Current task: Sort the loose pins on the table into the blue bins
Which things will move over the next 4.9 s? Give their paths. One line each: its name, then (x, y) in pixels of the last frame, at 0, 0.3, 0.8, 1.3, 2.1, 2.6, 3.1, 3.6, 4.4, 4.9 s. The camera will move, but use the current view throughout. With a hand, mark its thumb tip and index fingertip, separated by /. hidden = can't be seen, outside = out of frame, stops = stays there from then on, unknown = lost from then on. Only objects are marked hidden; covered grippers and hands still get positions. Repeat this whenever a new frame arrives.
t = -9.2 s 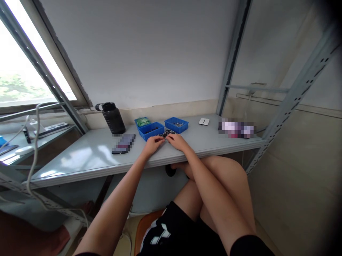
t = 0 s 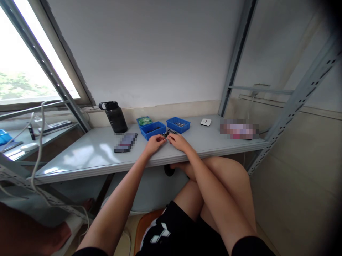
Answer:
right hand: (166, 140)/(167, 138) (166, 139)/(167, 137) (166, 139)/(167, 136) (168, 134)/(170, 132) (167, 138)/(169, 136) (169, 136)/(170, 134) (172, 137)/(173, 134) (173, 136)/(174, 133) (167, 139)/(167, 137) (168, 136)/(168, 135)

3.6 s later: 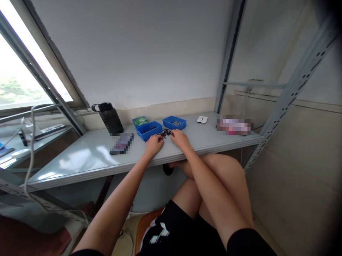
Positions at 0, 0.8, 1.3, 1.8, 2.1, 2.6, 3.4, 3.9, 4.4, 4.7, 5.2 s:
right hand: (169, 135)/(171, 133) (163, 138)/(164, 137) stops

